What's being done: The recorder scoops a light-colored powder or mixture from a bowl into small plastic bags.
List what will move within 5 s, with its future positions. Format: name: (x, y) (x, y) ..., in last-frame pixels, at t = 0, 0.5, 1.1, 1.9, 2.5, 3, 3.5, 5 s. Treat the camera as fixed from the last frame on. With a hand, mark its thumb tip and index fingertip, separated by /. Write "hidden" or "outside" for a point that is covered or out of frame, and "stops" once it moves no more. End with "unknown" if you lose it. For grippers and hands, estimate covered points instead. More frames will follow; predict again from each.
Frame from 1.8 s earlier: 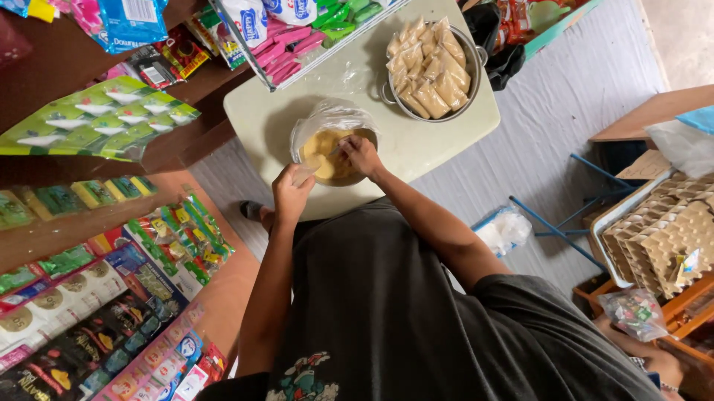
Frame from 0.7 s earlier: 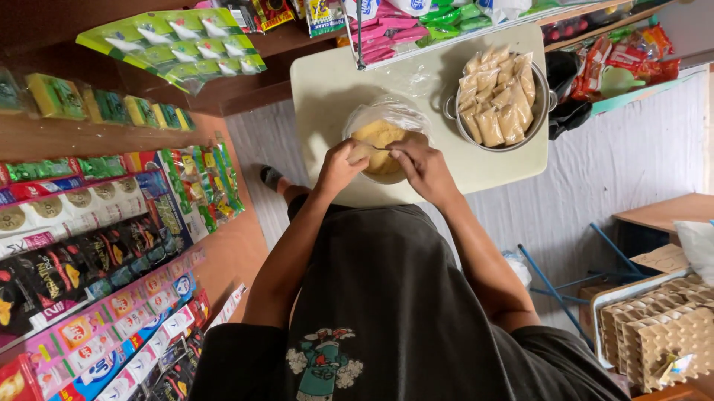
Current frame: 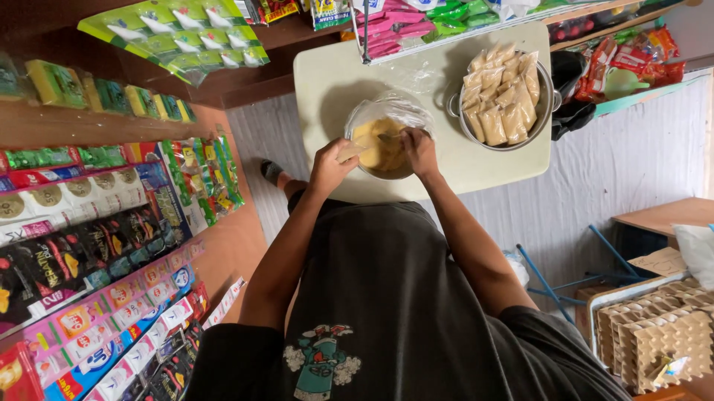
metal spoon: (393, 137) (395, 143) (406, 137) (401, 140) (409, 132) (387, 147) (402, 136) (391, 141)
right hand: (403, 133)/(402, 132) (414, 132)/(406, 136) (434, 125)/(423, 130) (427, 134)/(420, 135) (415, 130)/(413, 123) (387, 136)/(385, 135) (428, 128)/(418, 133) (397, 134)/(396, 134)

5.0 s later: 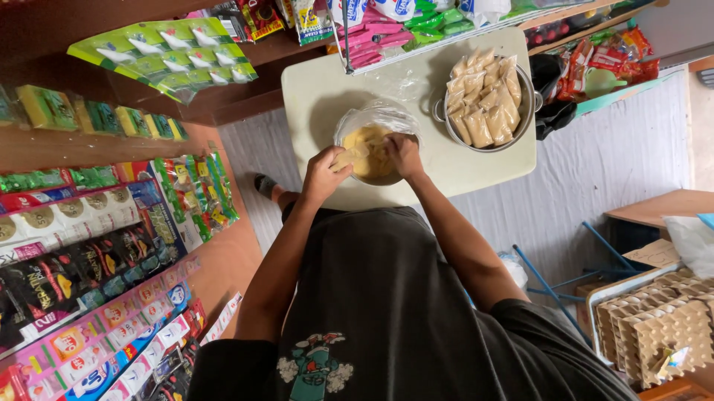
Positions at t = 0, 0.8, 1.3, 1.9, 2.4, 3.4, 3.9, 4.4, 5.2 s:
metal spoon: (382, 146) (410, 133) (369, 160) (401, 149) (384, 145) (379, 156) (406, 134) (389, 141) (408, 140)
right hand: (387, 139)/(386, 139) (444, 119)/(433, 125) (382, 166)/(376, 158) (412, 132)/(414, 135) (390, 134)/(384, 141) (393, 157)/(388, 152) (445, 127)/(433, 128) (390, 134)/(386, 133) (442, 131)/(431, 133)

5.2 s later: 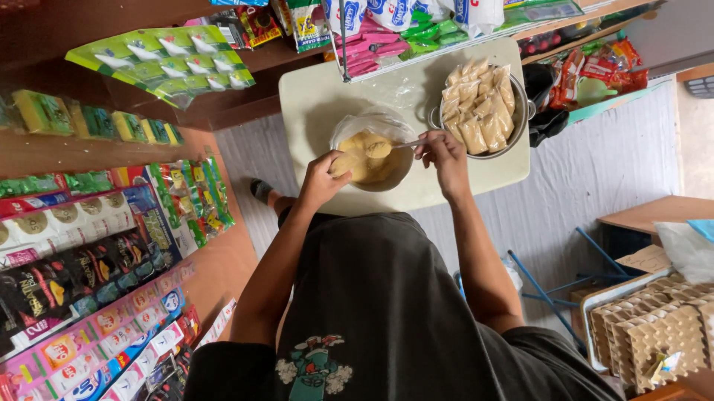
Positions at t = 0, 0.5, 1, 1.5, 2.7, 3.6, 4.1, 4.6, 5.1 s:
metal spoon: (402, 145) (380, 154) (403, 136) (383, 157) (380, 158) (395, 150) (385, 171) (388, 157) (406, 144)
right hand: (435, 136)/(424, 139) (399, 151)/(391, 150) (441, 131)/(431, 132) (383, 150)/(382, 153) (400, 158)/(394, 154) (398, 147)/(395, 138) (384, 166)/(385, 164) (406, 149)/(398, 153) (438, 130)/(426, 138)

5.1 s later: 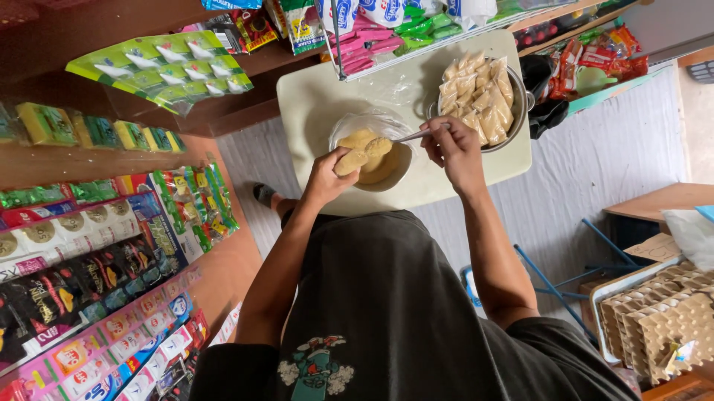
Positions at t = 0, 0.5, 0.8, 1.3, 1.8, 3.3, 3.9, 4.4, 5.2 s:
metal spoon: (404, 138) (372, 161) (397, 141) (390, 163) hidden hidden hidden hidden hidden
small plastic bag of tan powder: (350, 162) (351, 162) (352, 156) (353, 150) (362, 151) (374, 167) (380, 156) (377, 152) (375, 148)
left hand: (359, 168)/(355, 155) (364, 165)/(359, 150) (362, 162)/(357, 150) (363, 154)/(357, 143) (366, 152)/(357, 137) (368, 149)/(373, 139) (377, 162)/(376, 134) (371, 158)/(371, 132) (371, 158)/(369, 130)
right hand: (435, 122)/(423, 131) (386, 166)/(382, 159) (435, 140)/(426, 141) (393, 161)/(398, 156) (383, 159)/(387, 139) (383, 145)/(381, 143) (397, 137)/(396, 147) (389, 154)/(393, 151) (385, 158)/(389, 150)

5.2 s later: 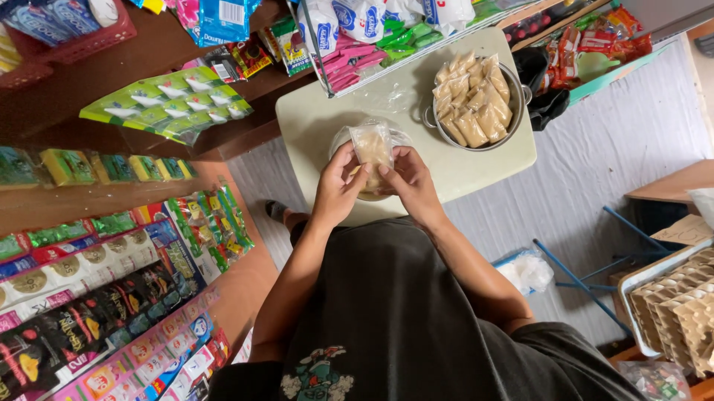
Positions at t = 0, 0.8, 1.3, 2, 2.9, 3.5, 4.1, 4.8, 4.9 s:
small plastic bag of tan powder: (373, 157) (326, 155) (362, 159) (444, 151) (458, 153) (470, 151) (475, 159) (496, 90) (495, 85)
metal bowl of powder with plastic liner: (368, 159) (368, 159) (368, 159) (368, 159) (368, 159) (368, 159) (368, 159) (367, 174) (367, 176)
left hand: (369, 167)/(366, 140) (307, 152)/(337, 148) (359, 170)/(359, 139) (421, 168)/(406, 147) (430, 160)/(424, 142) (441, 173)/(425, 154) (453, 160)/(446, 149) (328, 195)/(316, 188) (328, 201)/(321, 189)
right hand: (383, 166)/(387, 157) (362, 157)/(363, 140) (387, 155)/(390, 116) (446, 131)/(438, 131) (460, 136)/(445, 137) (460, 141)/(449, 132) (471, 162)/(456, 143) (496, 105)/(496, 93) (501, 103)/(500, 94)

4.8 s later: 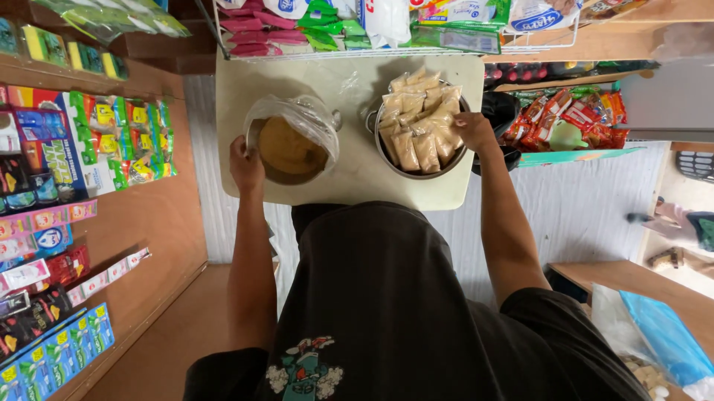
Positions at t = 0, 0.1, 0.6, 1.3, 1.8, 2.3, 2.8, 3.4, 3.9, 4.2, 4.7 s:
metal bowl of powder with plastic liner: (291, 140) (291, 142) (297, 135) (261, 149) (242, 159) stops
empty clear plastic bag: hidden hidden hidden (356, 93) (349, 106) (283, 123) (287, 134) (275, 143) (273, 144) (279, 150) (272, 146)
left hand: (252, 148)/(243, 136) (251, 154)/(248, 139) (270, 144)/(261, 135) (276, 152)/(264, 142) (276, 156)/(264, 146) (280, 138)/(240, 113) (257, 134)/(251, 130) (227, 149)/(228, 146) (261, 144)/(253, 136) (281, 145)/(275, 142) (278, 154)/(263, 145)
right hand: (450, 129)/(455, 118) (454, 128)/(457, 120) (371, 106)/(372, 108) (351, 103)/(354, 88) (346, 103)/(349, 98) (308, 134)/(299, 128) (325, 143)/(320, 129) (321, 132)/(323, 143) (313, 135)/(314, 120) (285, 168)/(274, 150) (288, 138)/(287, 130)

